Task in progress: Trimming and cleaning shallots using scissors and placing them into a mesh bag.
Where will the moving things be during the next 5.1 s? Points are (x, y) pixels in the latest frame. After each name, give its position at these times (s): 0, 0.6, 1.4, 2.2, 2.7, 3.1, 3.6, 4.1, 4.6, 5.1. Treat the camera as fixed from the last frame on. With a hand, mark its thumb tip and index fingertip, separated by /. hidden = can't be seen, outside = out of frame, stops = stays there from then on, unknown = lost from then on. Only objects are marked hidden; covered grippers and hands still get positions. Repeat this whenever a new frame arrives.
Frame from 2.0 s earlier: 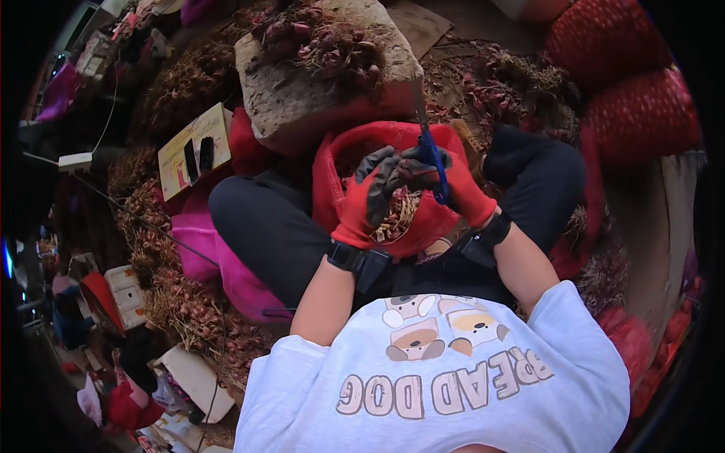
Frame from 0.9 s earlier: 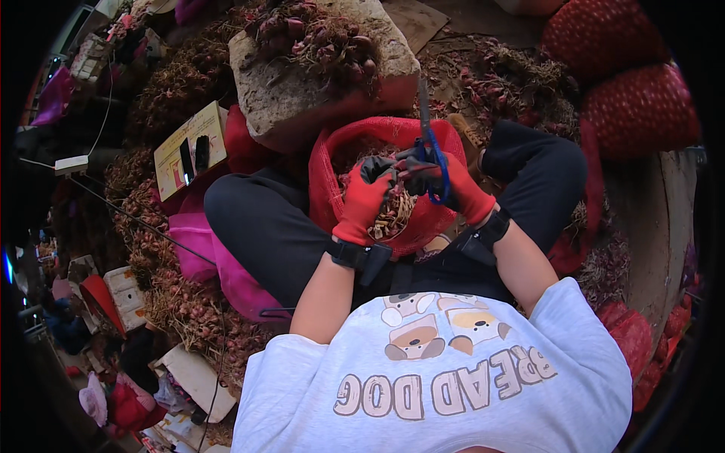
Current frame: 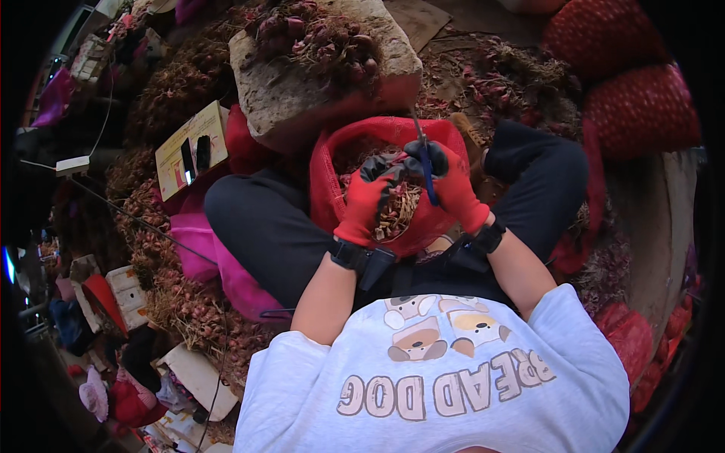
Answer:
blue-handled scissors: (424, 147) (430, 141) (425, 143) (445, 131) (439, 134) (430, 138) (428, 140) (409, 161) (402, 168) (406, 162)
small shallot cluster with thin stem: (398, 165) (403, 173) (404, 165) (412, 159) (411, 173) (406, 169) (410, 170) (354, 145) (358, 154) (349, 141)
left hand: (393, 170)/(398, 162) (386, 172)/(393, 164) (400, 173)/(402, 162) (407, 170)/(402, 161) (411, 194)/(410, 177) (403, 179)/(397, 164) (407, 175)/(414, 162) (340, 147)/(348, 140) (367, 168)/(366, 152) (340, 153)/(343, 139)
right hand: (410, 166)/(411, 149) (421, 162)/(408, 161) (415, 162)/(412, 155) (440, 148)/(425, 144) (434, 151)/(421, 151) (428, 157)/(415, 153) (426, 161)/(413, 160) (405, 187)/(421, 159) (412, 193)/(421, 173) (409, 186)/(419, 165)

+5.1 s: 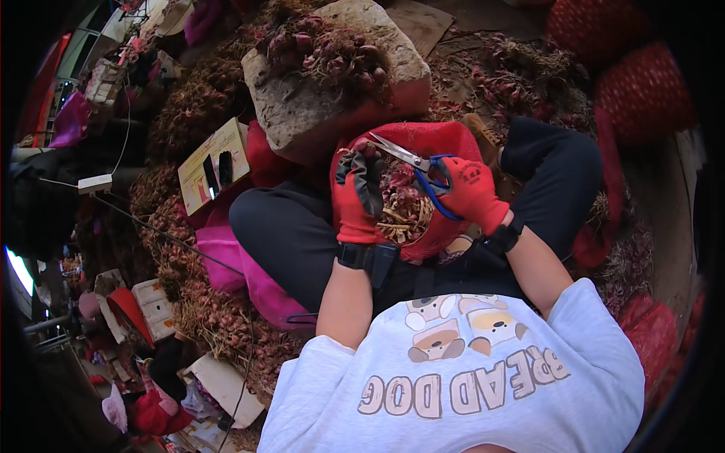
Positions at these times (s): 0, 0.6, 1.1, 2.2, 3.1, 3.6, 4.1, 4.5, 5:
blue-handled scissors: (421, 165) (419, 171) (439, 138) (437, 147) (438, 138) (440, 131) (458, 124) (458, 120) (448, 127)
small shallot cluster with thin stem: (365, 148) (365, 147) (414, 163) (421, 177) (421, 172) (420, 172) (417, 157) (390, 153) (304, 201)
left hand: (357, 161)/(359, 147) (357, 158)/(360, 144) (414, 175)/(414, 161) (414, 183)/(418, 166) (389, 169)/(397, 164) (396, 172)/(410, 169) (410, 177)/(407, 150) (372, 164)/(381, 149) (278, 216)/(297, 197)
right hand: (426, 188)/(435, 168) (425, 191)/(423, 178) (434, 165)/(424, 160) (434, 168)/(420, 169) (438, 166)/(433, 170) (440, 163)/(424, 161) (438, 153)/(430, 141) (437, 150)/(428, 137) (437, 153)/(427, 147)

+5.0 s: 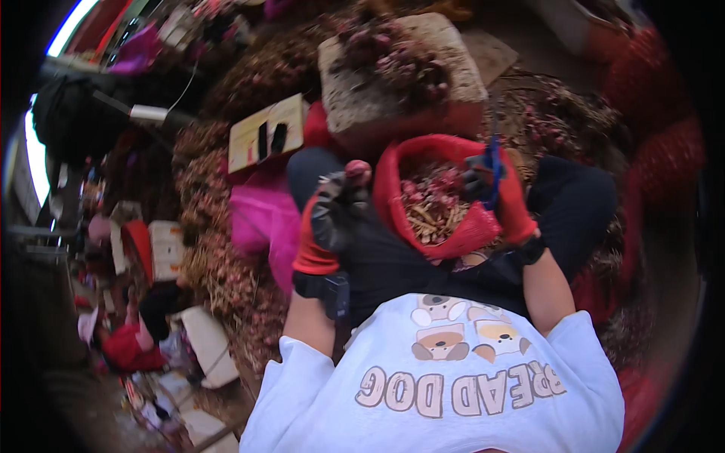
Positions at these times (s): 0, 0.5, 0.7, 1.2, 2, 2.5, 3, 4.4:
blue-handled scissors: (494, 147) (460, 160) (459, 161) (475, 160) (497, 157) (488, 157) (483, 165) (463, 166)
small shallot cluster with thin stem: (357, 172) (362, 217) (433, 201) (440, 191) (454, 188) (448, 180) (441, 184) (442, 193)
left hand: (331, 178)/(352, 167) (334, 213)/(353, 214) (413, 195)/(423, 200) (443, 200)/(439, 184) (441, 192)/(443, 179) (447, 189)/(445, 175) (439, 192)/(436, 181) (435, 199)/(437, 184)
right hand: (480, 166)/(473, 160) (456, 188)/(439, 184) (459, 195)/(441, 190) (459, 195)/(455, 185) (483, 181)/(469, 172) (461, 186)/(462, 172) (461, 193)/(459, 175) (456, 199)/(449, 192)

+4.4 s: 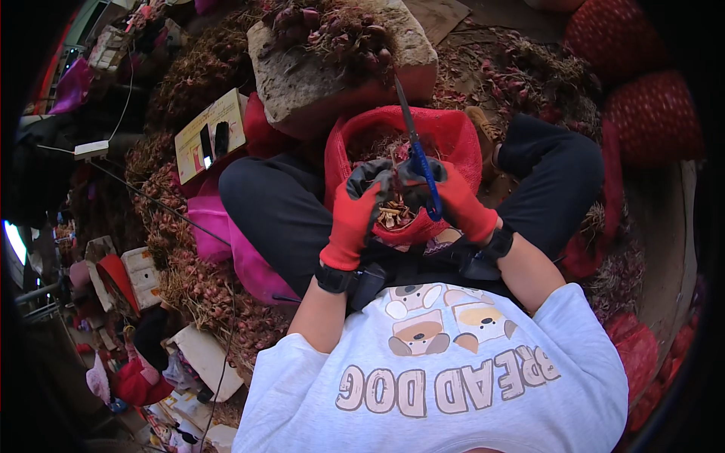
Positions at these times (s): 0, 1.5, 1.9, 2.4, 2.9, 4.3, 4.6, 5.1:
blue-handled scissors: (415, 143) (444, 135) (446, 131) (429, 140) (428, 138) (442, 127) (445, 129) (429, 140)
small shallot cluster with thin stem: (395, 177) (404, 164) (406, 160) (404, 170) (403, 170) (410, 176) (408, 167) (403, 170)
left hand: (388, 185)/(387, 167) (395, 178)/(392, 164) (400, 178)/(398, 158) (403, 182)/(402, 176) (391, 175)/(393, 167) (392, 192)/(395, 181) (391, 171)/(399, 170) (392, 180)/(402, 176)
right hand: (412, 182)/(404, 174) (420, 162)/(418, 157) (429, 162)/(423, 151) (410, 174)/(411, 165) (415, 171)/(414, 162) (428, 166)/(419, 153) (425, 163)/(421, 150) (415, 171)/(413, 157)

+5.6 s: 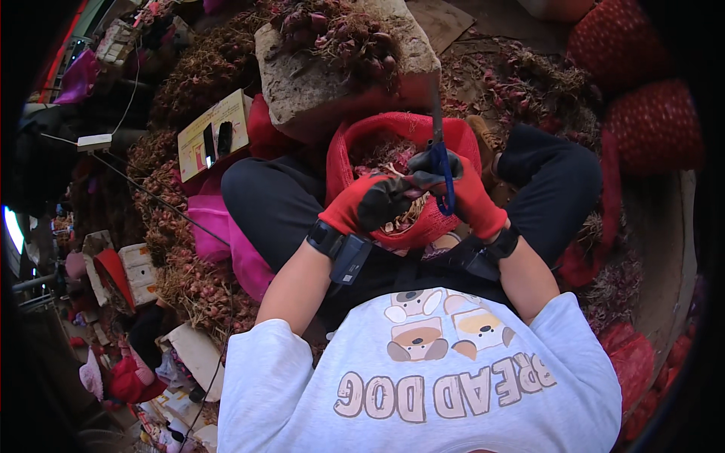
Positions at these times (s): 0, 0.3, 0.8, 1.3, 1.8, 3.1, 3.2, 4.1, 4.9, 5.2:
blue-handled scissors: (438, 144) (458, 132) (463, 134) (432, 131) (443, 132) (457, 79) (456, 81) (427, 102) (377, 60) (378, 96)
small shallot cluster with thin stem: (412, 187) (424, 167) (423, 176) (405, 168) hidden hidden hidden hidden hidden hidden
bunch of shallots with dry stalks: (361, 46) (361, 46) (361, 46) (361, 46) (361, 46) (351, 42) (347, 45) (362, 60) (343, 20) (341, 34)
left hand: (407, 201)/(414, 191) (418, 195)/(423, 184) (417, 186)/(420, 175) (413, 180)/(405, 158) (254, 258)/(251, 248) (388, 61)/(383, 46) (383, 69)/(378, 49) (329, 61)/(322, 42) (314, 34)/(316, 24) (317, 64)/(317, 56)
right hand: (420, 180)/(415, 164) (446, 162)/(430, 154) (450, 155)/(437, 145) (442, 160)/(420, 158) (440, 141)/(419, 148) (454, 91)/(465, 87) (453, 96)/(467, 92) (431, 121)/(443, 110) (381, 71)/(391, 70) (378, 106)/(387, 118)

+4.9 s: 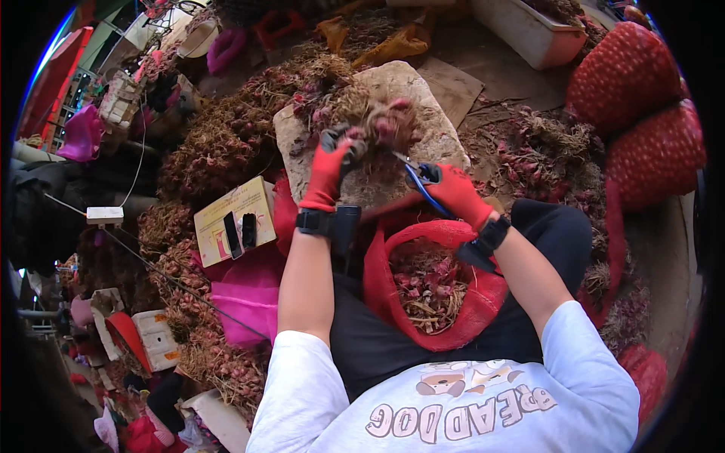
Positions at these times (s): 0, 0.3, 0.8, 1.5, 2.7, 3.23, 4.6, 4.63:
blue-handled scissors: (411, 168) (416, 209) (409, 189) (400, 219) (385, 223) (383, 193) (399, 155) (402, 149)
bunch of shallots with dry stalks: (379, 127) (375, 140) (377, 136) (376, 143) (376, 143) (376, 143) (395, 125) (399, 116)
small untrimmed shallot: hidden hidden (353, 169) (344, 166) (347, 171) (351, 175) (352, 158) (347, 154)
left hand: (347, 139)/(347, 125) (350, 170)/(348, 158) (357, 178)/(360, 165) (340, 157)/(348, 160) (350, 185)/(342, 159) (357, 186)/(349, 160) (337, 156)/(343, 150) (334, 155)/(341, 150)
right hand: (418, 183)/(424, 176) (419, 224)/(423, 229) (418, 202)/(411, 202) (403, 229)/(404, 246) (382, 240)/(384, 246) (384, 209)/(377, 222) (398, 168)/(389, 190) (401, 160)/(394, 182)

